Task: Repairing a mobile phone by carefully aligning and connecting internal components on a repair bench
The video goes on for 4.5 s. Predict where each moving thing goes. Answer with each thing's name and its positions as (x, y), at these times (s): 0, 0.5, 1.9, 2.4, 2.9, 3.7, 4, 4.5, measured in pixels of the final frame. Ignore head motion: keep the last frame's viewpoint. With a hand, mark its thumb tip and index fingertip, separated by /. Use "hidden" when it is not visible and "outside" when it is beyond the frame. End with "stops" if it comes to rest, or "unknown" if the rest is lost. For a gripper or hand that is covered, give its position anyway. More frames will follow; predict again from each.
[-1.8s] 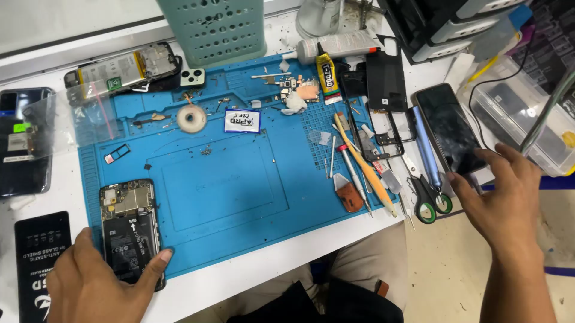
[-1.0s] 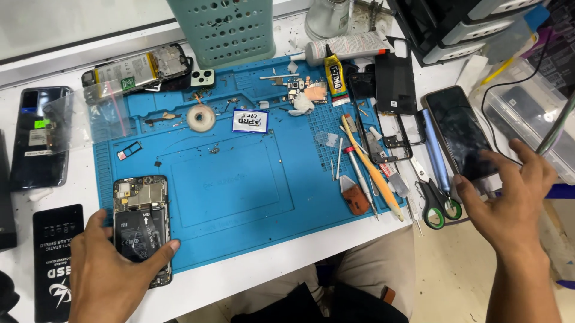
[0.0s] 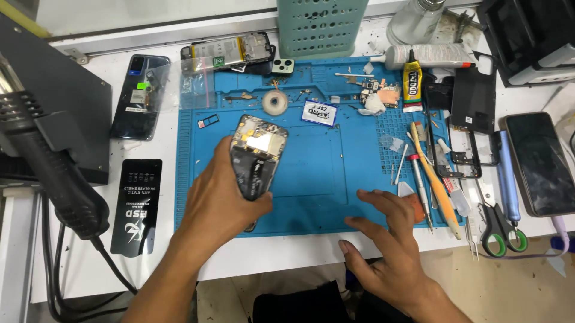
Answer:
opened smartphone with exposed black battery and circuit board: (254, 170) (324, 160) (308, 173) (300, 161) (295, 155) (299, 159) (298, 159) (294, 155)
left hand: (268, 198)/(246, 154) (330, 184)/(313, 126) (317, 167)/(329, 162) (310, 160)/(320, 147) (305, 158)/(315, 144) (304, 161)/(315, 145) (304, 161)/(315, 147) (307, 156)/(312, 133)
right hand: (344, 241)/(348, 222) (343, 189)/(353, 153) (338, 204)/(360, 173) (344, 204)/(353, 174) (344, 203)/(343, 188) (340, 204)/(338, 201) (338, 204)/(338, 202) (335, 198)/(327, 192)

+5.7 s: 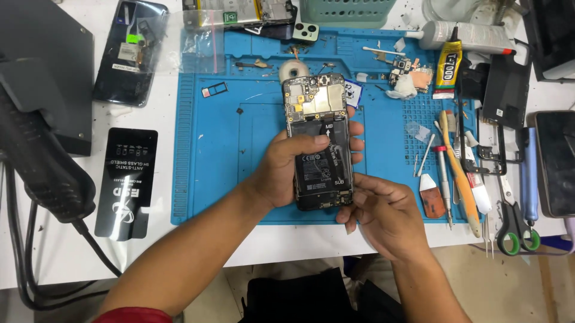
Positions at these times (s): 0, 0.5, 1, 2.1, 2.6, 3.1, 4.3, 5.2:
left hand: (326, 140)/(351, 112) (323, 143)/(350, 117) (325, 146)/(350, 116) (322, 140)/(351, 109) (327, 137)/(348, 110) (327, 142)/(349, 112) (333, 139)/(352, 118) (328, 140)/(333, 123)
right hand: (359, 193)/(346, 179) (364, 196)/(348, 179) (361, 200)/(348, 180) (354, 197)/(342, 181) (353, 191)/(344, 169) (353, 191)/(346, 171) (368, 193)/(358, 179) (350, 195)/(344, 182)

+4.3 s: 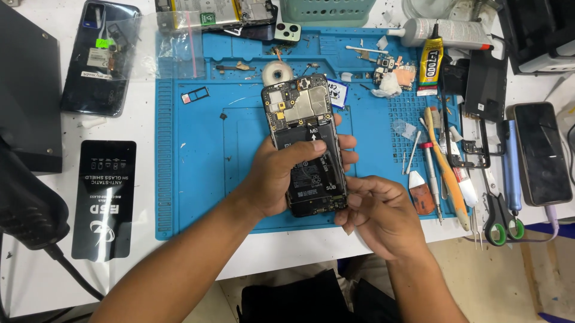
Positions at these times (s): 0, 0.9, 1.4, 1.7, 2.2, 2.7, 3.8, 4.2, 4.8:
opened smartphone with exposed black battery and circuit board: (305, 145) (299, 146) (296, 145) (302, 141) (321, 136) (311, 134) (321, 133) (324, 136) (326, 135)
left hand: (321, 146)/(339, 122) (316, 146)/(319, 127) (312, 151)/(318, 131) (314, 148)/(325, 134) (346, 151)/(334, 121) (311, 157)/(318, 122) (337, 159)/(348, 142) (338, 161)/(343, 140) (337, 164)/(344, 145)
right hand: (359, 196)/(348, 183) (341, 200)/(335, 187) (337, 203)/(327, 184) (338, 199)/(331, 179) (346, 197)/(336, 176) (345, 196)/(339, 177) (352, 198)/(343, 182) (361, 194)/(351, 178) (358, 196)/(348, 178)

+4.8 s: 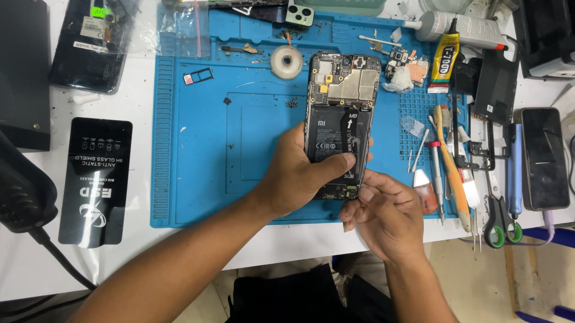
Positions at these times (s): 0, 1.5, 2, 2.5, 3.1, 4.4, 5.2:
opened smartphone with exposed black battery and circuit board: (340, 127) (339, 126) (336, 127) (341, 133) (359, 147) (354, 149) (354, 147)
left hand: (353, 157)/(360, 138) (356, 156)/(361, 135) (356, 151)/(347, 139) (361, 156)/(349, 140) (375, 181)/(362, 151) (358, 153)/(348, 159) (351, 151)/(343, 162)
right hand: (366, 191)/(357, 172) (365, 192)/(358, 170) (361, 193)/(354, 174) (362, 198)/(347, 186) (416, 132)/(428, 97) (376, 167)/(416, 101) (376, 169)/(416, 103)

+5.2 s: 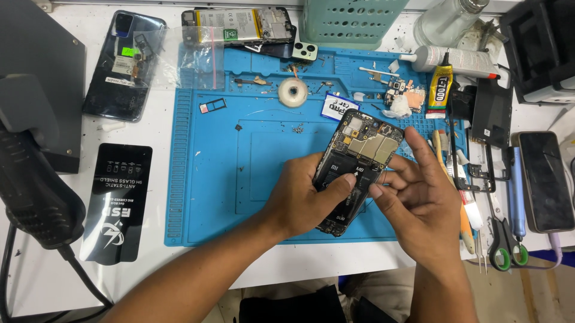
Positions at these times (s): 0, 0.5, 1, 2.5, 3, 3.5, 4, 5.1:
left hand: (351, 177)/(344, 187) (347, 177)/(339, 189) (347, 175)/(345, 185) (348, 177)/(349, 185) (348, 180)/(348, 185) (350, 174)/(349, 168) (350, 174)/(352, 165) (334, 176)/(352, 161)
right hand: (375, 192)/(410, 131) (369, 195)/(411, 132) (361, 197)/(402, 135) (357, 196)/(389, 145) (355, 196)/(384, 143) (349, 197)/(375, 147) (348, 197)/(372, 148) (352, 193)/(369, 151)

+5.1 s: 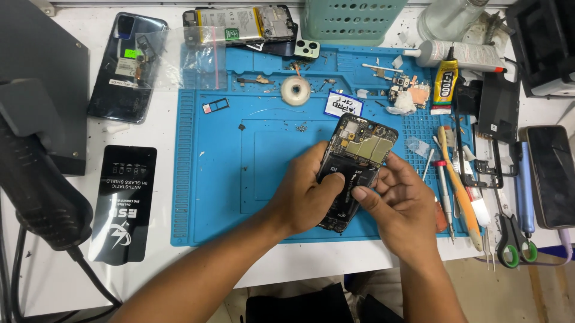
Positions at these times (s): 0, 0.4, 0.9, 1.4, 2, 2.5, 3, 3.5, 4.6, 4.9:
opened smartphone with exposed black battery and circuit board: (352, 172) (351, 172) (352, 172) (352, 174) (352, 175) (354, 176) (354, 178) (351, 178) (343, 178) (342, 179)
left hand: (339, 174)/(357, 158) (339, 171)/(354, 162) (341, 171)/(355, 161) (347, 173)/(361, 161) (349, 176)/(363, 161) (351, 178)/(363, 162) (360, 182)/(359, 161) (353, 170)/(353, 163) (345, 167)/(348, 161) (344, 167)/(347, 160)
right hand: (357, 191)/(373, 148) (356, 191)/(369, 150) (359, 189)/(371, 151) (377, 175)/(401, 137) (392, 158)/(402, 140) (396, 154)/(406, 138) (392, 158)/(409, 142) (367, 193)/(399, 151) (343, 200)/(358, 163) (342, 201)/(356, 163)

